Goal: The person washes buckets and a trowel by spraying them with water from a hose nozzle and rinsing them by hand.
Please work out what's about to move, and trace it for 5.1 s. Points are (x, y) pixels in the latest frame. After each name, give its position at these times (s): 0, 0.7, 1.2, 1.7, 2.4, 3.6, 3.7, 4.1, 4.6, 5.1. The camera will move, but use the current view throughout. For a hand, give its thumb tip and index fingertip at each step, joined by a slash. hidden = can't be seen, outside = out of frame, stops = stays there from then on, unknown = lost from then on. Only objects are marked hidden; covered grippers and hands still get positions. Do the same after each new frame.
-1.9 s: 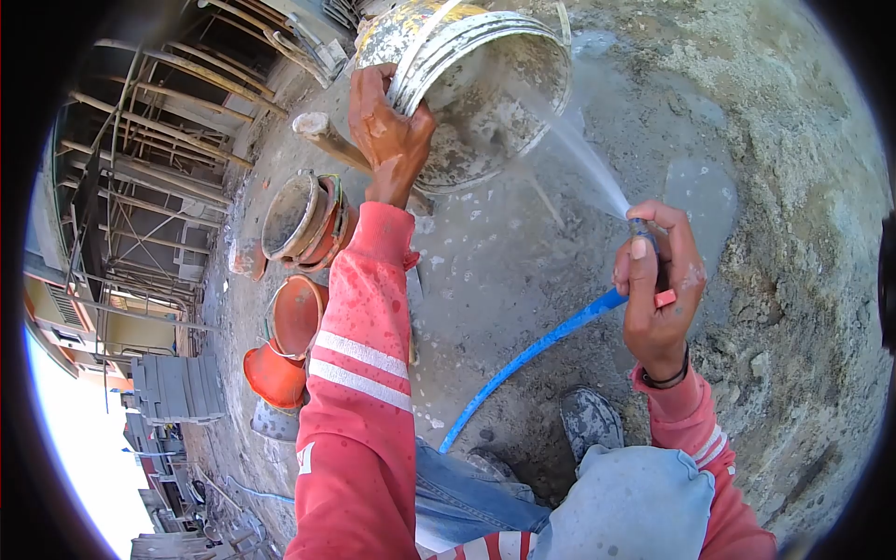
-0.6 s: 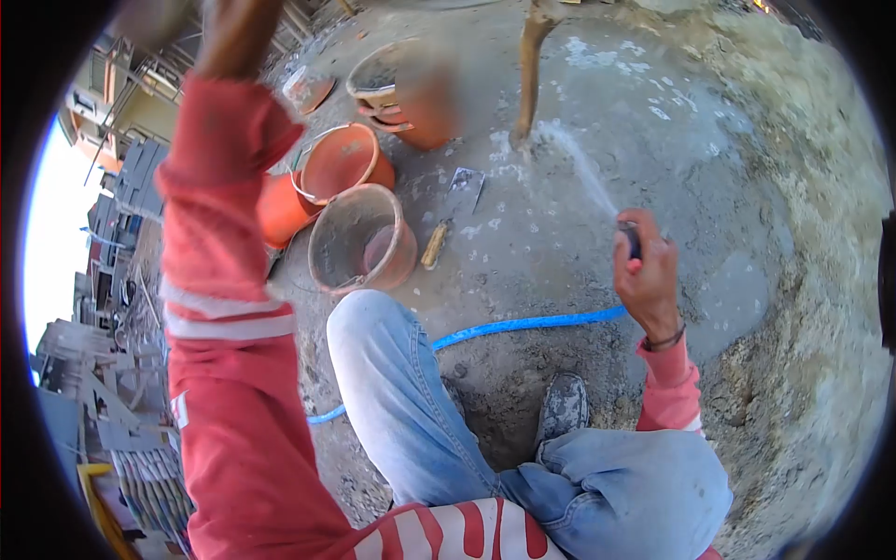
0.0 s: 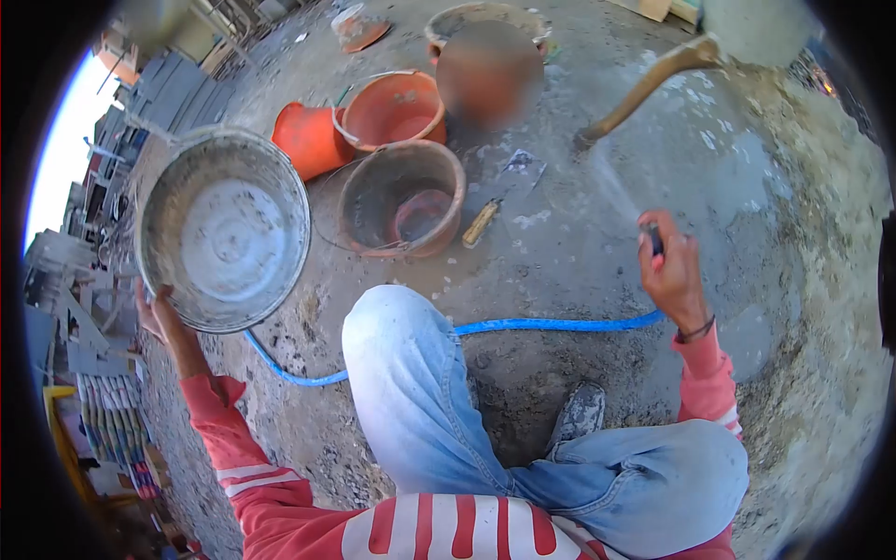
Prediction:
white and yellow paint bucket: (224, 228) (265, 267) stops
blue hose with black spray nozzle: (652, 241) (540, 198) (439, 229) (565, 120) (752, 247) (686, 319) (695, 312) (676, 314) (671, 293) (675, 294)
cement-coated tan bucket: (487, 32) (487, 32) (487, 32) (487, 32) (493, 9) (573, 196) stops
left hand: (165, 285)/(145, 270) (293, 323)/(270, 325) (415, 190)/(421, 175) (426, 90)/(433, 97) (448, 16)/(437, 13) (523, 160)/(524, 142) (516, 165)/(520, 143) (516, 152)/(515, 152) (509, 147)/(511, 156) (518, 166)/(518, 154)
right hand: (648, 234)/(648, 223) (527, 199)/(511, 184) (436, 226)/(416, 214) (542, 117)/(536, 108) (749, 227)/(740, 219) (680, 306)/(680, 290) (680, 302)/(681, 286) (662, 304)/(662, 285) (661, 277)/(662, 259) (664, 283)/(664, 265)

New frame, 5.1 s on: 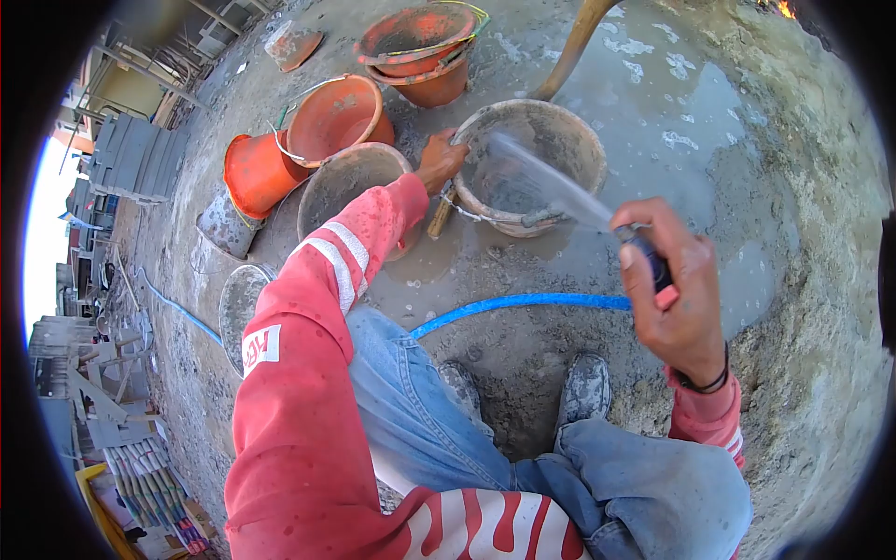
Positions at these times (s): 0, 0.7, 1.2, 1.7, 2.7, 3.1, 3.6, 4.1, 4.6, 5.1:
blue hose with black spray nozzle: (647, 259) (639, 263) (625, 265) (652, 264) (640, 298) (628, 291) (641, 296) (613, 304) (598, 295) (674, 285)
cement-coated tan bucket: (529, 165) (531, 166) (531, 167) (544, 165) (556, 201) (556, 199) (551, 197) (538, 170) (545, 176) (543, 176)
left hand: (466, 146)/(464, 134) (462, 128)/(463, 129) (461, 128)/(462, 128) (482, 151)/(490, 122) (524, 140)/(532, 125) (517, 152)/(534, 125) (523, 146)/(554, 128) (503, 118)/(502, 103) (510, 117)/(515, 111) (486, 137)/(514, 111)
right hand: (631, 248)/(626, 226) (618, 259)/(612, 239) (606, 259)/(600, 239) (641, 249)/(638, 230) (627, 297)/(624, 276) (616, 286)/(612, 266) (628, 290)/(625, 267) (599, 308)/(593, 280) (589, 294)/(580, 270) (664, 272)/(663, 254)

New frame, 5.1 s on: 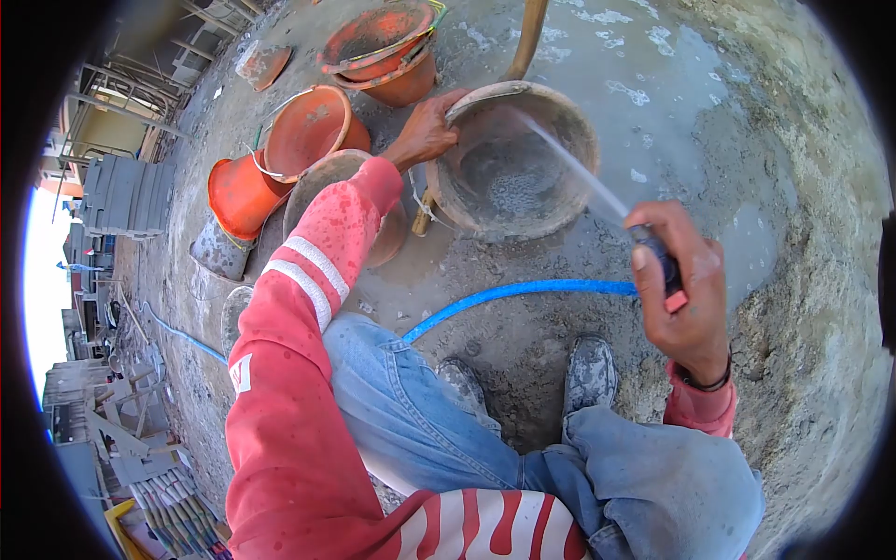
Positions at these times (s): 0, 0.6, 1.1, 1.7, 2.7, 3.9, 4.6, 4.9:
blue hose with black spray nozzle: (657, 259) (613, 289) (559, 197) (582, 283) (595, 301) (643, 252) (625, 260) (612, 262)
cement-coated tan bucket: (512, 160) (514, 163) (527, 161) (542, 182) (457, 57) (479, 85) (485, 93) (486, 97)
left hand: (452, 128)/(478, 97) (464, 97)/(477, 100) (519, 134)/(528, 94) (510, 142)/(510, 132) (391, 71)/(384, 64) (412, 76)/(409, 69) (421, 85)/(416, 79) (425, 87)/(419, 81)
right hand: (644, 246)/(640, 227) (593, 292)/(582, 264) (545, 193)/(539, 171) (569, 277)/(571, 251) (578, 297)/(565, 270) (619, 240)/(614, 211) (610, 245)/(604, 210) (592, 255)/(583, 223)

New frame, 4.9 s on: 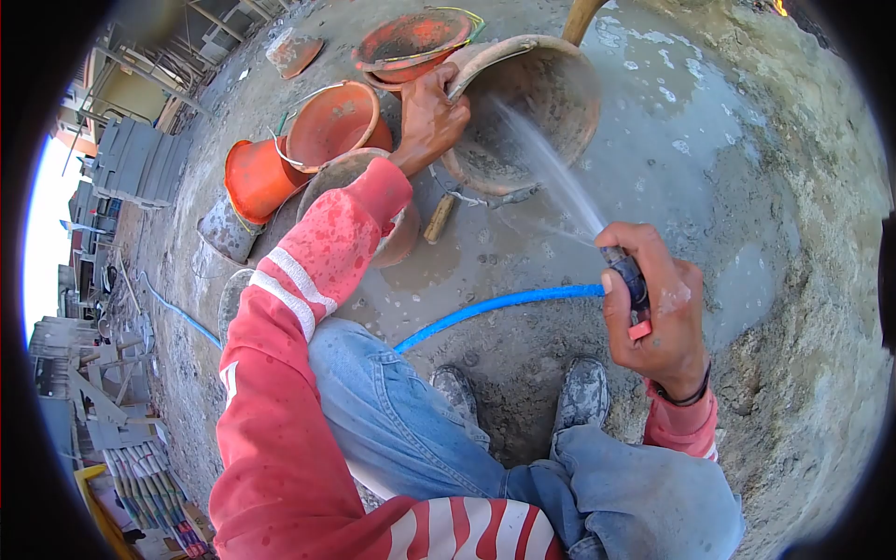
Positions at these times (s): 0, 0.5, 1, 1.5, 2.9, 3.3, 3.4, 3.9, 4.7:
blue hose with black spray nozzle: (627, 280) (639, 261) (627, 267) hidden (642, 262) (628, 271) (623, 265) (624, 258) (611, 243)
cement-coated tan bucket: (518, 115) (517, 110) (511, 97) (513, 87) (516, 94) (511, 100) (510, 99) (510, 117) (520, 116)
left hand: (461, 97)/(456, 90) (464, 99)/(462, 91) (451, 90)/(445, 84) (452, 87)/(444, 82) (451, 86)/(445, 79) (446, 90)/(439, 84) (444, 90)/(437, 85) (462, 108)/(463, 98) (478, 145)/(492, 131)
right hand: (609, 272)/(605, 242) (621, 255)/(620, 224) (610, 261)/(607, 227) unknown

